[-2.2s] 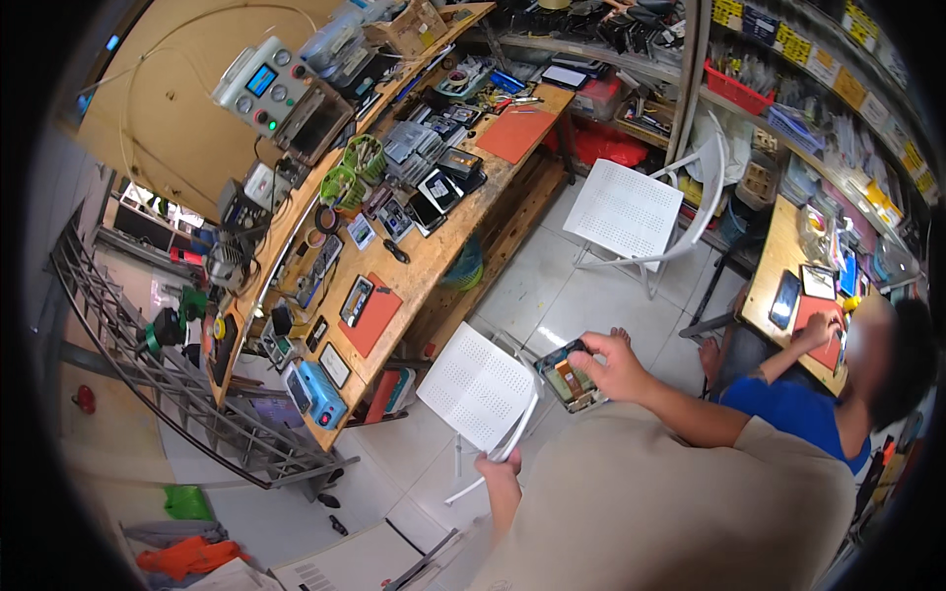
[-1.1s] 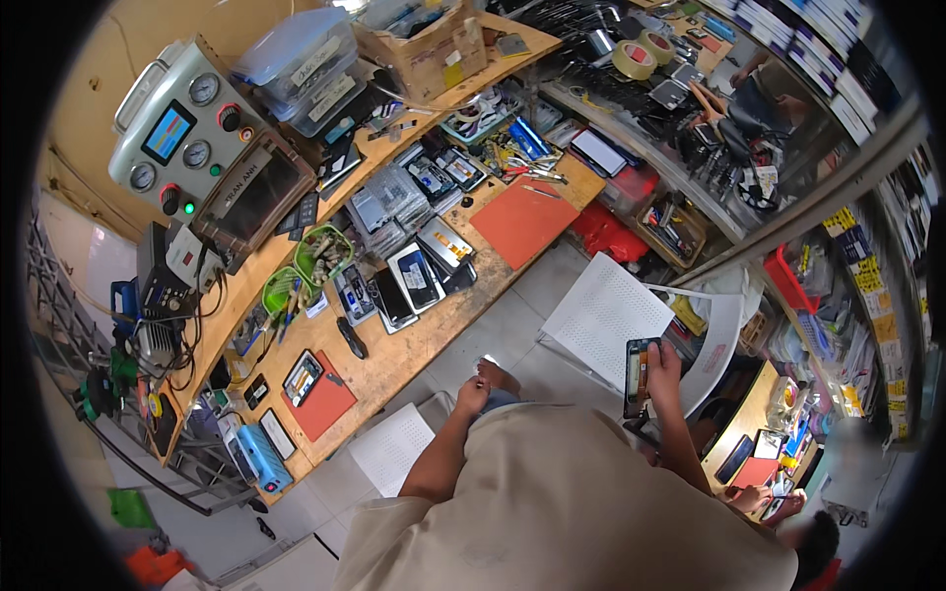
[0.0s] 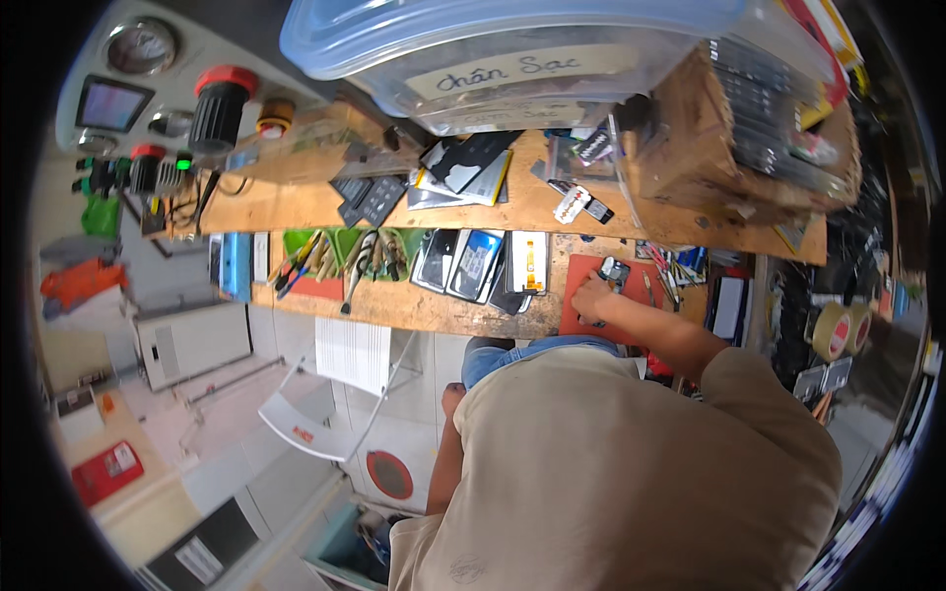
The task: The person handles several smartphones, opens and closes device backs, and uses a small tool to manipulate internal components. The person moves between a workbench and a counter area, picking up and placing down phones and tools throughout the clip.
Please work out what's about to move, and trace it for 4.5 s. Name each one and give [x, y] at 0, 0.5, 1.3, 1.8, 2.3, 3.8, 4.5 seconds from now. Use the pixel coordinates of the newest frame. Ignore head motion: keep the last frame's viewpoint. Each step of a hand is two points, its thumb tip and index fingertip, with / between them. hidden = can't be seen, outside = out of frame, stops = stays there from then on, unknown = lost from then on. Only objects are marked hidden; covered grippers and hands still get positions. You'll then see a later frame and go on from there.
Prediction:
silver screen panel with orange cable in black tray: [529, 262] [529, 262] [529, 256] [550, 279] [560, 283] [545, 263] [545, 263]
left hand: [453, 385]/[452, 383] [453, 378]/[455, 376] [416, 422]/[419, 427] [393, 400]/[396, 400] [397, 384]/[398, 386] unknown
right hand: [586, 323]/[588, 309] [567, 335]/[577, 327] [525, 289]/[559, 263] [529, 312]/[572, 273] [535, 314]/[577, 280] [535, 331]/[539, 323] [573, 412]/[579, 405]

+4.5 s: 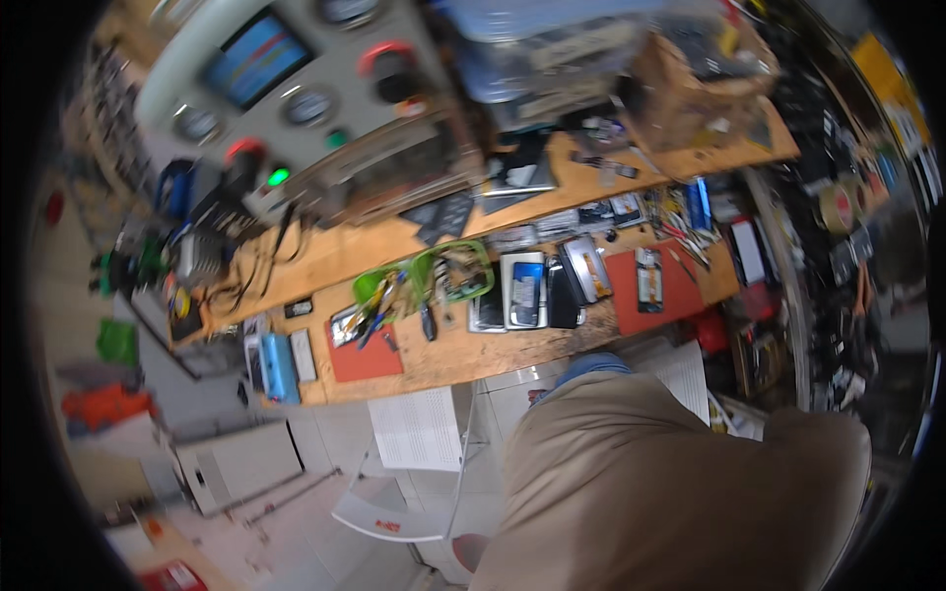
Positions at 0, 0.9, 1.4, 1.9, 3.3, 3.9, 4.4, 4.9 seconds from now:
right hand: [657, 405]/[659, 398] [666, 407]/[669, 398] [664, 403]/[668, 393] [674, 403]/[680, 392] [608, 386]/[605, 374] [661, 369]/[656, 368] [665, 397]/[664, 393] [649, 371]/[652, 367]

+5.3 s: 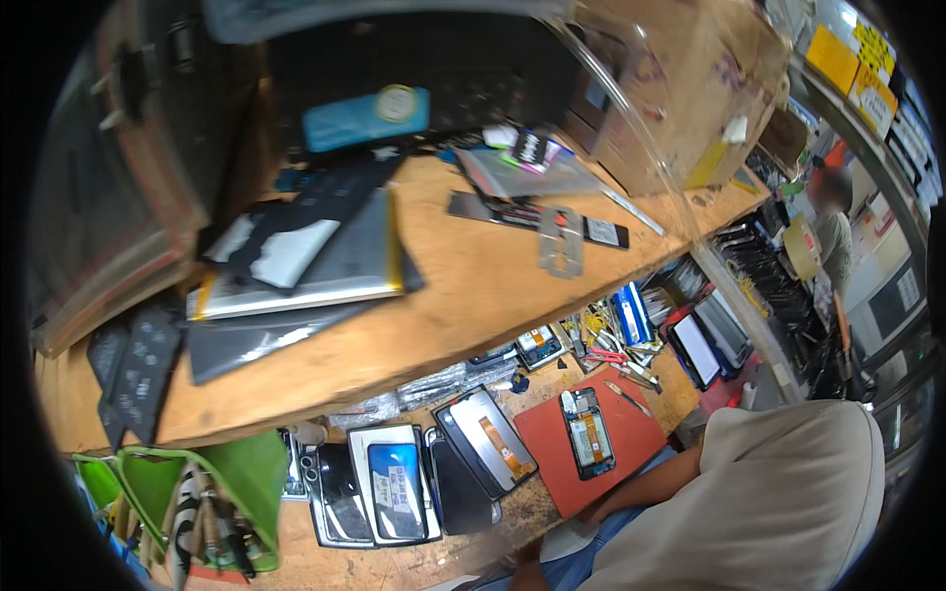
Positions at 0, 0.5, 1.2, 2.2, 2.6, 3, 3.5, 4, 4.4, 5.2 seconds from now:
left hand: [543, 530]/[534, 531] [502, 519]/[491, 526] [410, 530]/[424, 547] [446, 544]/[462, 558] [434, 550]/[451, 567] [427, 547]/[444, 563] stops
right hand: [574, 511]/[569, 506] [511, 524]/[504, 519] [544, 504]/[538, 503] [505, 250]/[506, 238] [494, 235]/[497, 237] [486, 246]/[484, 233] [486, 241]/[486, 232] [484, 242]/[487, 236] [484, 242]/[490, 236] [485, 245]/[480, 234]

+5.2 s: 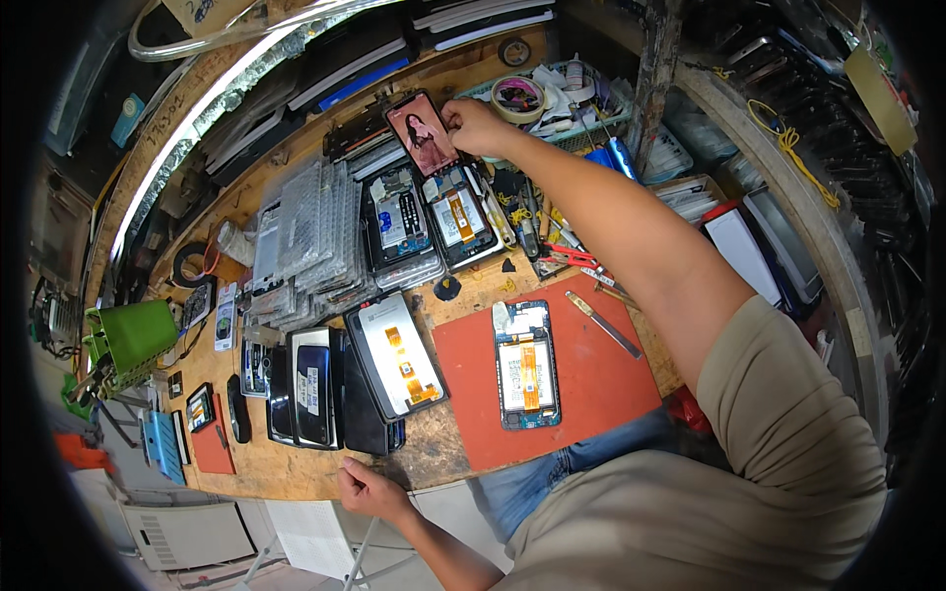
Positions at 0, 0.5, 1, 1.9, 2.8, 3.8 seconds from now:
opened phone with exposed battery and orange flex cable: [526, 363] [526, 363] [526, 363] [526, 363] [513, 383] [496, 377]
left hand: [343, 460]/[365, 480] [343, 461]/[365, 481] [342, 460]/[365, 481] [350, 450]/[370, 468] [531, 426]/[485, 394] [499, 429]/[469, 407]
right hand: [448, 138]/[444, 128] [441, 138]/[444, 127] [445, 109]/[444, 116] [484, 95]/[495, 120] [620, 349]/[625, 350] [623, 353]/[617, 339]

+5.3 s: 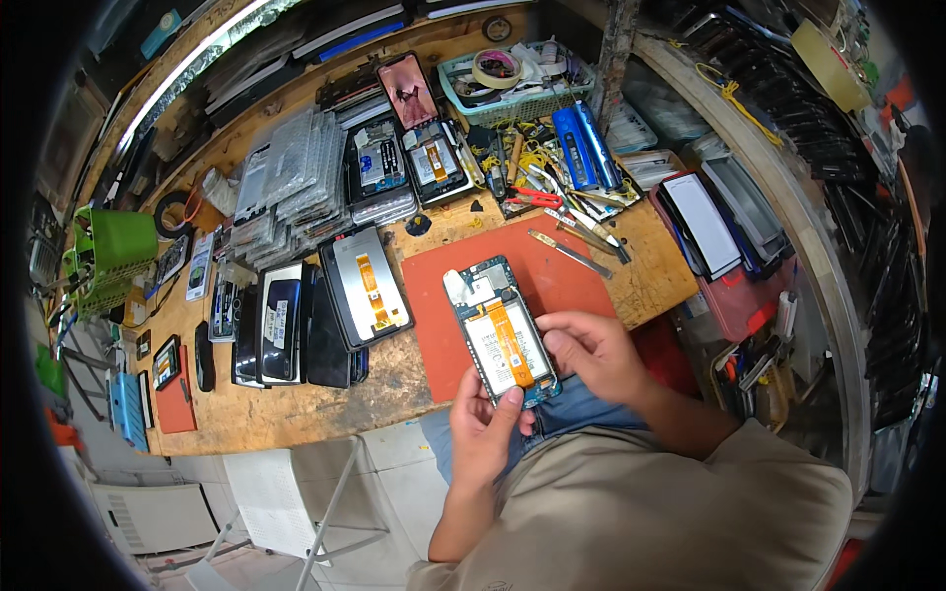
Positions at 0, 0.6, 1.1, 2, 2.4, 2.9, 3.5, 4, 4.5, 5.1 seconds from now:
opened phone with exposed battery and orange flex cable: [501, 334] [481, 319] [471, 311] [474, 308] [476, 308] hidden hidden hidden hidden hidden
black box tray with white lining: [701, 223] [701, 223] [701, 223] [700, 219] [694, 221] [525, 309] [563, 265] [535, 298] [521, 308] [467, 340]
black box lid with rectangular white padding: hidden hidden hidden hidden hidden hidden [498, 317] hidden hidden [530, 308]
white foam frame insert: hidden hidden hidden hidden hidden [523, 310] [564, 265] [536, 298] [523, 307] [474, 352]
left hand: [517, 383]/[507, 359] [516, 370]/[453, 332] [501, 366]/[488, 338] [503, 368]/[503, 347] [508, 367]/[510, 350] [519, 387]/[508, 345] [510, 380]/[479, 343] [511, 375]/[467, 331] [465, 333]/[407, 295] [419, 306]/[397, 275]
right hand: [555, 331]/[539, 317] [584, 279]/[598, 293] [582, 298]/[597, 306] [713, 263]/[718, 235] [731, 242]/[742, 225] [564, 390]/[565, 388] [568, 365]/[580, 342] [547, 380]/[565, 308] [582, 336]/[575, 304] [612, 313]/[607, 300]

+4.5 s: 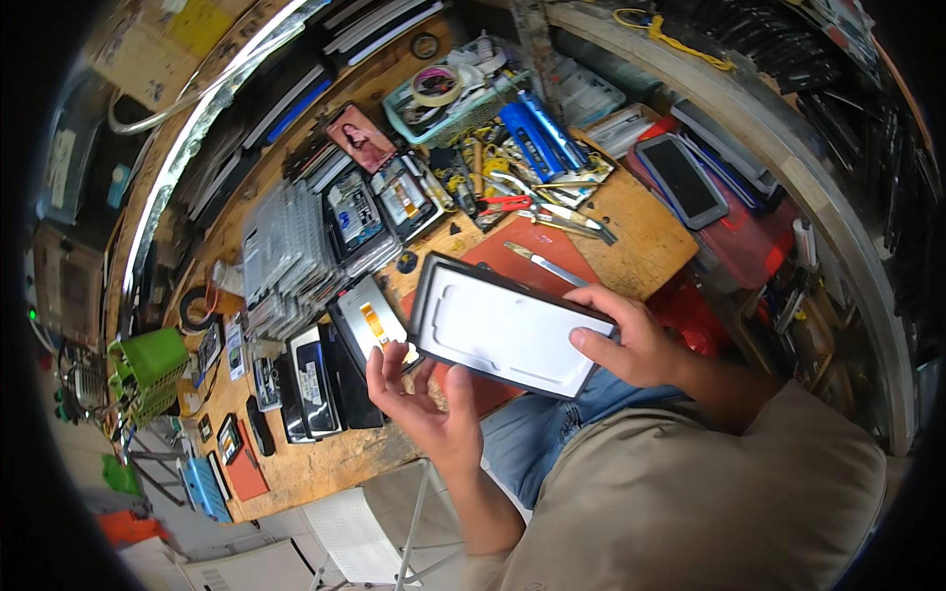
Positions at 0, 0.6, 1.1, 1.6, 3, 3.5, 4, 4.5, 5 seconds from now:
black box tray with white lining: [510, 327] [482, 363] [427, 455] [546, 396] [545, 404] [595, 316] [668, 246] [549, 309] [477, 402]
black box lid with rectangular white padding: hidden [528, 318] [688, 173] [684, 185] stops
white foam frame insert: [510, 327] [487, 373] hidden hidden [542, 411] [557, 385] [341, 515] [546, 498] [552, 492]
left hand: [462, 364]/[401, 344] [423, 344]/[396, 322] [392, 386]/[392, 371] [466, 379]/[454, 362] [524, 386]/[491, 361] [502, 407]/[505, 384] [292, 520]/[281, 517] [539, 397]/[531, 388] [508, 405]/[506, 407]
right hand: [574, 341]/[563, 309] [608, 305]/[601, 292] [727, 207]/[735, 191] [561, 405]/[519, 356] [589, 447]/[543, 349] [634, 345]/[570, 263] [693, 262]/[622, 170] [576, 302]/[553, 254] [559, 376]/[533, 350]

